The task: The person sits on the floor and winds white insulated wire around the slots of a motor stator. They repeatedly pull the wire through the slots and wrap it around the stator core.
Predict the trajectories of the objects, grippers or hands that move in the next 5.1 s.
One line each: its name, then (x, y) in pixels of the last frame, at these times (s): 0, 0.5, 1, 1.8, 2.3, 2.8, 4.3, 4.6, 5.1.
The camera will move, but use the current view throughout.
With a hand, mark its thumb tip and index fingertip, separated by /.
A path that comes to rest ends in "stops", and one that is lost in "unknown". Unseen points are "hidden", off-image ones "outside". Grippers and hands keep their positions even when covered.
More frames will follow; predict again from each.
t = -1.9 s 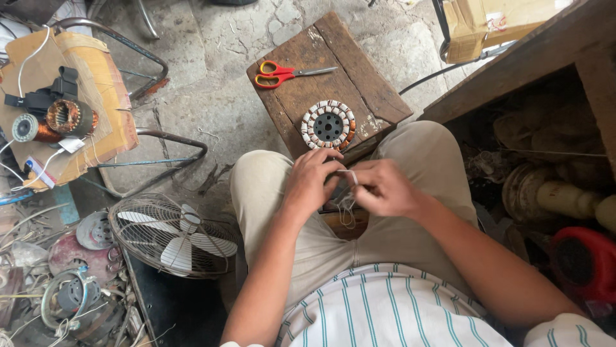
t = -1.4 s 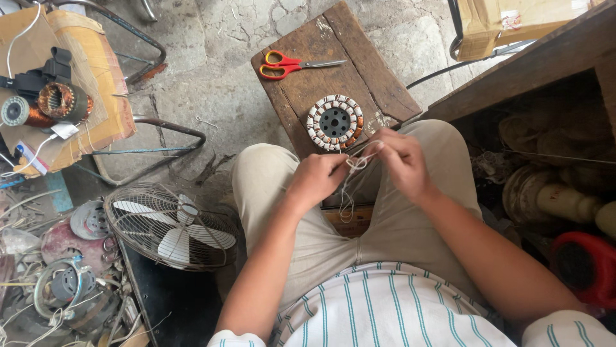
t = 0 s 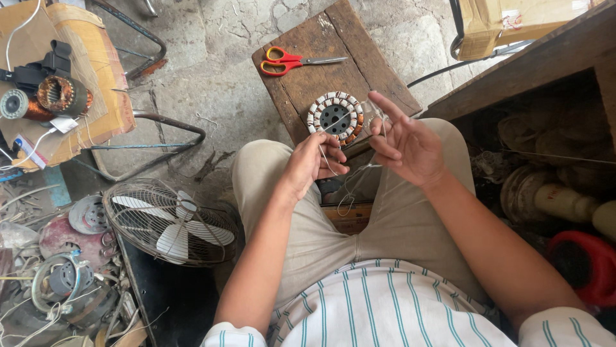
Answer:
white insulated wire: (348, 154) (347, 132) (298, 131) (266, 179) (293, 233) (307, 185) (331, 153) stops
left hand: (321, 134)/(336, 144) (285, 124)/(300, 129) (150, 120)/(169, 112) (91, 267)/(143, 277) (206, 275)/(202, 263) (155, 268)/(105, 268) (330, 133)/(329, 145) (324, 129)/(323, 135) (322, 128)/(323, 137)
right hand: (408, 118)/(372, 94) (416, 102)/(418, 98) (429, 93)/(420, 78) (450, 91)/(434, 76) (448, 91)/(429, 77) (426, 108)/(385, 86) (368, 137)/(353, 131) (357, 144)/(353, 143) (353, 151)/(350, 144)

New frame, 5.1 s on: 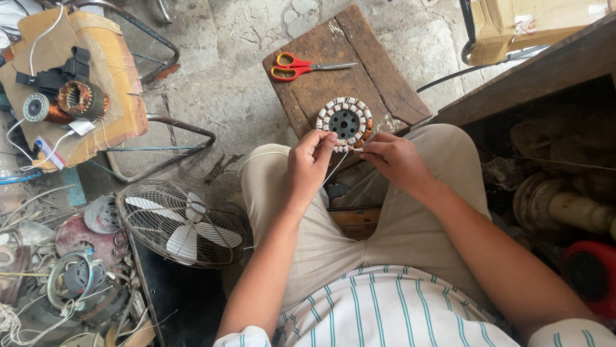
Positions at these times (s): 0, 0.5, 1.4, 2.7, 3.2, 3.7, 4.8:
white insulated wire: (340, 159) (344, 152) (345, 151) (345, 150) (346, 149) (347, 152) (352, 158)
left hand: (333, 135)/(334, 144) (342, 141)/(340, 142) (341, 140)/(338, 142) (343, 140)/(340, 143) (341, 139)/(338, 140) (349, 145)/(346, 145) (353, 155)/(347, 155)
right hand: (363, 157)/(360, 151) (374, 136)/(379, 129) (365, 146)/(367, 138) (358, 141)/(353, 135) (353, 147)/(367, 137) (356, 163)/(363, 165) (362, 187)/(366, 185)

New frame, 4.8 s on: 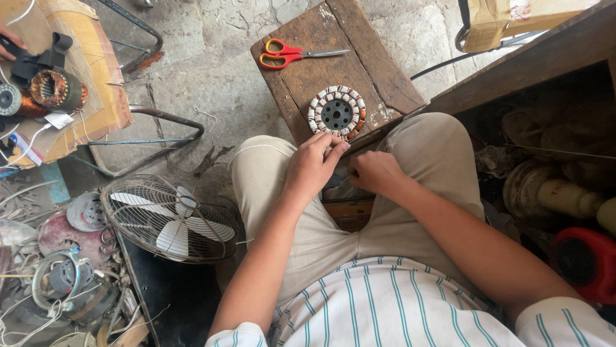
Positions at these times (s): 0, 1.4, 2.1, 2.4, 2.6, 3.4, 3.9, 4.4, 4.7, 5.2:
left hand: (345, 146)/(339, 146) (334, 152)/(348, 134) (332, 150)/(344, 129) (332, 150)/(345, 129) (332, 150)/(344, 127) (334, 151)/(345, 125) (335, 151)/(350, 121) (340, 146)/(342, 117) (338, 146)/(340, 115) (334, 145)/(343, 116)
right hand: (355, 178)/(358, 176) (346, 145)/(345, 149) (344, 146)/(343, 151) (343, 148)/(342, 151) (343, 147)/(341, 150) (346, 183)/(347, 180) (357, 167)/(357, 165) (343, 146)/(346, 149) (341, 148)/(345, 154) (341, 190)/(347, 186)

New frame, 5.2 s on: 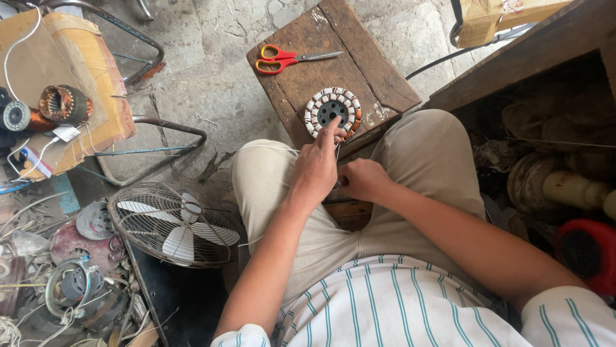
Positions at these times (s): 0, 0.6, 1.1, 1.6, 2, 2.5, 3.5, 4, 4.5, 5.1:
white insulated wire: (338, 154) (342, 164) (341, 149) (342, 153) (341, 149) (341, 150) (343, 155) (341, 151) (343, 167) (338, 169)
left hand: (330, 146)/(337, 117) (331, 153)/(336, 113) (335, 148)/(337, 113) (336, 149)/(339, 114) (335, 149)/(338, 114) (335, 150)/(339, 115) (335, 151)/(340, 114) (333, 153)/(339, 115) (334, 151)/(340, 114) (422, 221)/(437, 206)
right hand: (342, 190)/(348, 186) (350, 158)/(355, 155) (342, 147)/(347, 149) (344, 148)/(348, 147) (342, 147)/(344, 150) (333, 176)/(337, 169) (343, 146)/(346, 146) (335, 162)/(339, 162) (359, 217)/(358, 211) (360, 219)/(361, 213)

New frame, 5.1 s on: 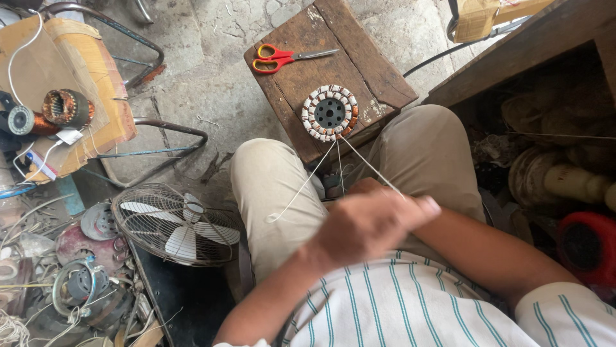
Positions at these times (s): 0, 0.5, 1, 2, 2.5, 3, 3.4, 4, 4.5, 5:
white insulated wire: (337, 169) (362, 156) (298, 149) (322, 146) (323, 155) (322, 164) (331, 163) (331, 161) (340, 163) (337, 163)
left hand: (418, 220)/(431, 205) (367, 214)/(376, 201) (197, 142)/(203, 114) (273, 134)/(271, 108) (257, 137)/(282, 98) (260, 138)/(286, 98) (304, 153)/(315, 111) (311, 132)/(316, 120) (325, 137)/(325, 123) (330, 147)/(332, 132)
right hand: (361, 219)/(363, 213) (361, 156)/(364, 149) (343, 155)/(357, 151) (358, 221)/(358, 215) (336, 164)/(349, 160) (341, 191)/(342, 188) (363, 202)/(363, 198) (361, 205)/(349, 199) (369, 172)/(369, 171) (341, 153)/(344, 152)

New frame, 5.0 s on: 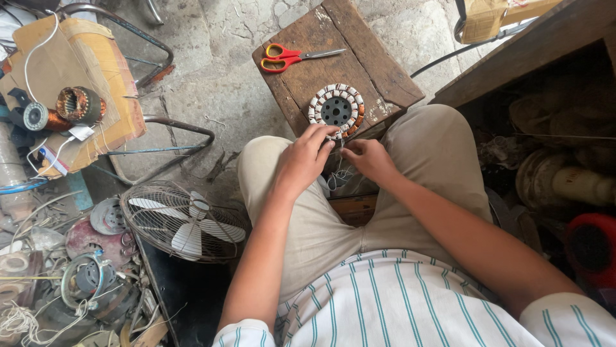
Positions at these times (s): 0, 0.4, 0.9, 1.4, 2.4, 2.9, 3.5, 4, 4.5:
white insulated wire: (339, 162) (339, 161) (327, 152) (334, 154) (338, 155) (345, 144) (340, 155) stops
left hand: (332, 145)/(334, 130) (329, 144)/(327, 128) (295, 116)/(293, 112) (304, 121)/(303, 115) (323, 130)/(323, 121) (333, 138)/(327, 122) (333, 147)/(332, 139) (335, 146)/(337, 130) (327, 137)/(327, 123)
right hand: (343, 153)/(346, 151) (346, 154)/(356, 158) (360, 146)/(363, 154) (355, 153)/(357, 144) (362, 141)/(356, 150) (350, 170)/(358, 166) (363, 145)/(382, 121) (351, 145)/(357, 151) (337, 185)/(340, 182)

